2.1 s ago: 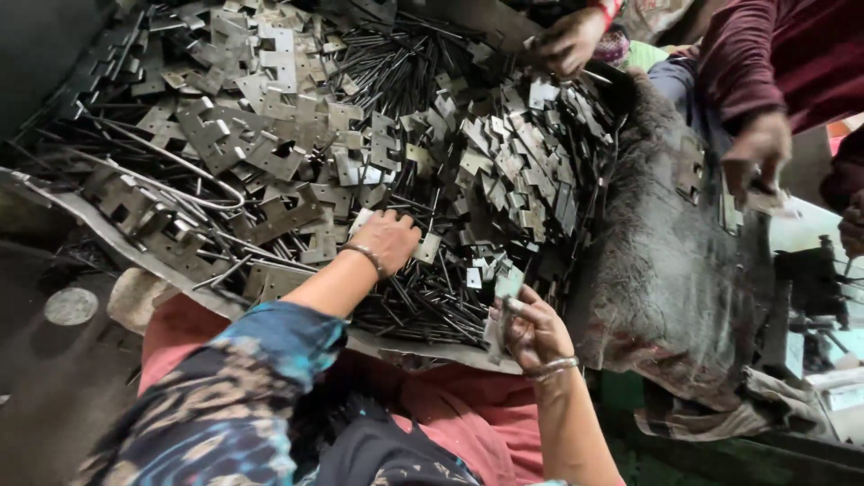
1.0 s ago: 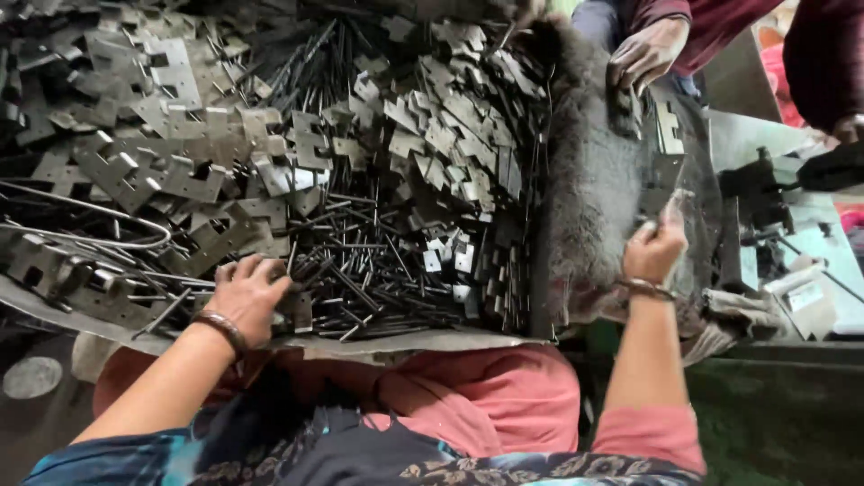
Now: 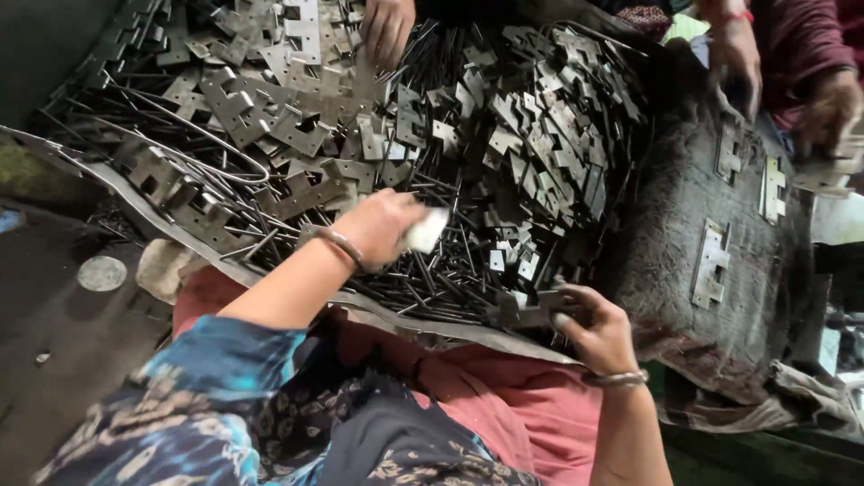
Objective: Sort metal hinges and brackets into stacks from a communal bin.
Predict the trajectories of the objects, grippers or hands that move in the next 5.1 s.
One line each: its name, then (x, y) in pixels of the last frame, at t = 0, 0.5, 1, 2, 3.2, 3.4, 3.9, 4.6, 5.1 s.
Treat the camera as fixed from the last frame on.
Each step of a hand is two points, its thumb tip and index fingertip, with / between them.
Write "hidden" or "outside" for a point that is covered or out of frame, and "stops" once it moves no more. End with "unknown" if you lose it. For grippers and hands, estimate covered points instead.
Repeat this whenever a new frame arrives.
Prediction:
steel hinge: (533, 308) (558, 258) (501, 294) (753, 306) stops
steel hinge: hidden hidden hidden hidden (499, 284) (496, 281) (476, 265) (722, 276) (723, 283)
notched hinge leaf: (421, 229) (433, 248) hidden hidden hidden hidden hidden hidden hidden
notched hinge leaf: hidden hidden hidden hidden (396, 228) (445, 250) (418, 267) hidden hidden
left hand: (406, 230)/(418, 226) (430, 221)/(442, 213) (423, 295)/(423, 244) (396, 249)/(397, 246) (391, 245)/(398, 228) (437, 252)/(441, 243) (421, 245)/(436, 232) (327, 255)/(329, 214) (364, 208)/(377, 193)
right hand: (559, 319)/(562, 288) (544, 289)/(551, 253) (500, 313)/(495, 276) (517, 234)/(530, 198) (521, 296)/(531, 266) (520, 302)/(517, 279) (496, 307)/(501, 282) (683, 302)/(699, 286) (538, 264)/(544, 231)

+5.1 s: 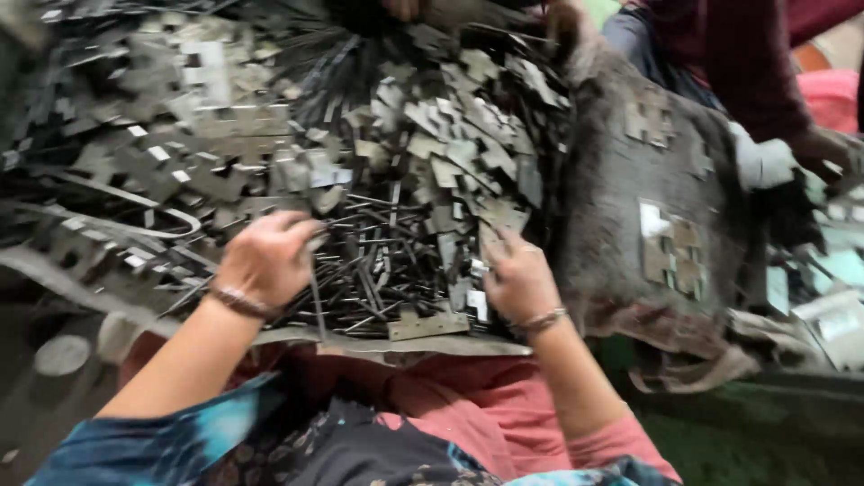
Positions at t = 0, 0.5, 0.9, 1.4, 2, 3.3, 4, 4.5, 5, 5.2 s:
steel hinge: (502, 223) (486, 317) (492, 292) (372, 313) (656, 234) (642, 249) stops
steel hinge: hidden hidden hidden hidden hidden (278, 256) (372, 286) (586, 270) (749, 273) (738, 301)
notched hinge leaf: (290, 227) (218, 248) (351, 305) hidden hidden hidden hidden hidden hidden hidden
left hand: (299, 242)/(310, 225) (267, 283)/(255, 223) (350, 288)/(355, 273) (385, 300)/(397, 282) (265, 260)/(291, 210) (153, 239)/(198, 256) (375, 312)/(381, 291) (331, 293)/(326, 255) (311, 255)/(274, 245) (311, 261)/(294, 234)
right hand: (494, 265)/(494, 231) (519, 313)/(503, 286) (513, 316)/(508, 282) (392, 333)/(383, 305) (638, 265)/(649, 228) (414, 259)/(401, 248) (411, 317)/(405, 279) (582, 304)/(589, 272) (728, 283)/(726, 264) (583, 266)/(584, 242)

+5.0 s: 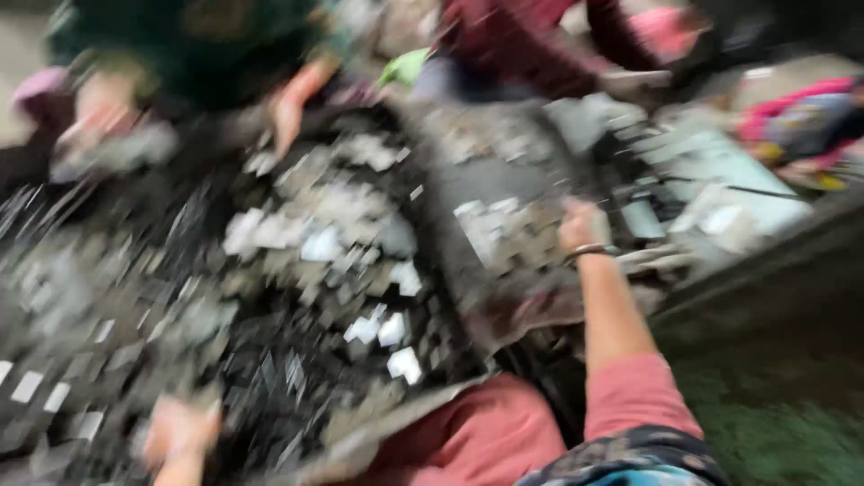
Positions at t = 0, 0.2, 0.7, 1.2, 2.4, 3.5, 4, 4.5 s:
steel hinge: (570, 203) (559, 231) stops
steel hinge: hidden (200, 390) outside (215, 439) (209, 485) (292, 406) (347, 393) (369, 353)
left hand: (221, 397)/(182, 409) (215, 404)/(188, 389) outside/(74, 430) (234, 426)/(232, 413) (337, 354)/(347, 352) (296, 396)/(311, 366) (292, 392)/(269, 358) (204, 422)/(189, 380)
right hand: (567, 217)/(558, 204) (436, 272)/(425, 253) (342, 415)/(322, 415) (366, 382)/(332, 382) (393, 355)/(367, 325) (306, 447)/(280, 409) (372, 393)/(344, 374) (389, 366)/(374, 339)

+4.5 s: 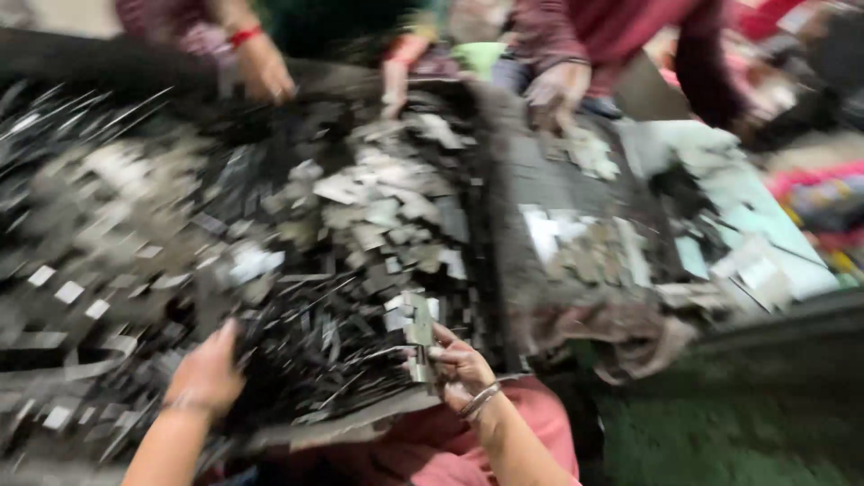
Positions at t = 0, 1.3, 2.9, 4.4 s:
steel hinge: (420, 335) (535, 254) hidden hidden
steel hinge: hidden (352, 361) (394, 343) hidden
left hand: (238, 366)/(231, 322) (259, 327)/(255, 308) (138, 407)/(39, 386) (174, 384)/(110, 350)
right hand: (433, 351)/(419, 322) (411, 329)/(398, 315) (441, 330)/(427, 307) unknown

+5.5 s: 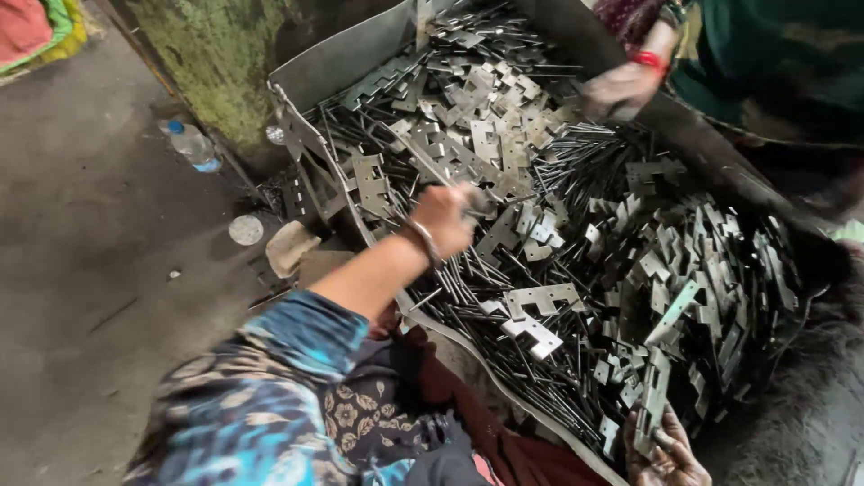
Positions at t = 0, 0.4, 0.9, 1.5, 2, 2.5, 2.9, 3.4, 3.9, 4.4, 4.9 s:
U-shaped metal rod: (423, 213) (423, 213) (423, 213) (435, 223) (520, 229) (617, 236) (689, 284) (426, 129) (319, 127) (494, 206) (505, 183)
steel hinge: (652, 401) (643, 403) (669, 421) outside (862, 484) (862, 484) hidden hidden hidden hidden hidden
left hand: (467, 217)/(482, 204) (430, 226)/(403, 201) (360, 198)/(368, 154) (367, 209)/(375, 168) (529, 245)/(548, 208) (582, 255)/(606, 244) (512, 267)/(520, 243) (442, 290)/(462, 267) (461, 297)/(461, 288) (442, 284)/(449, 248) (442, 297)/(452, 233)
right hand: (664, 434)/(660, 401) (650, 427)/(645, 394) (642, 457)/(635, 422) outside (560, 332)/(583, 297) (637, 294)/(642, 275) (667, 323)/(668, 303) (438, 193)/(442, 157) (366, 176)/(353, 133) (530, 270)/(518, 211) (520, 234)/(540, 183)

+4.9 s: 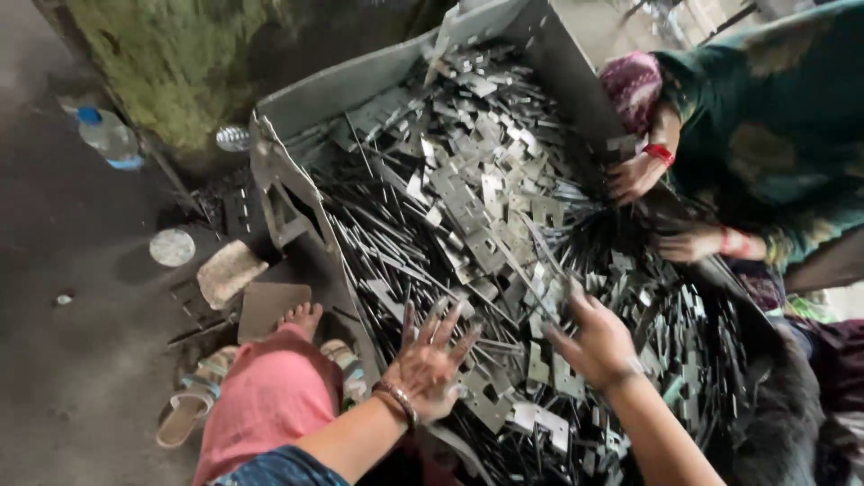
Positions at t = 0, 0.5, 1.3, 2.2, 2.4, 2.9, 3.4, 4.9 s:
U-shaped metal rod: (529, 263) (491, 219) (617, 305) hidden hidden hidden hidden hidden
notched hinge leaf: hidden hidden hidden hidden (475, 308) (495, 327) (510, 390) (511, 383)
notched hinge leaf: hidden hidden hidden hidden hidden hidden (642, 476) (566, 482)
left hand: (458, 387)/(481, 320) (459, 384)/(468, 314) (465, 389)/(479, 337) (474, 370)/(493, 328) (455, 358)/(476, 334) (483, 350)/(493, 326) (487, 392)/(516, 361) (518, 389)/(533, 337)
right hand: (547, 328)/(572, 277) (523, 270)/(535, 216) (578, 378)/(601, 342) (598, 463)/(607, 420) outside (597, 395)/(634, 382) outside/(629, 473) outside/(593, 472)

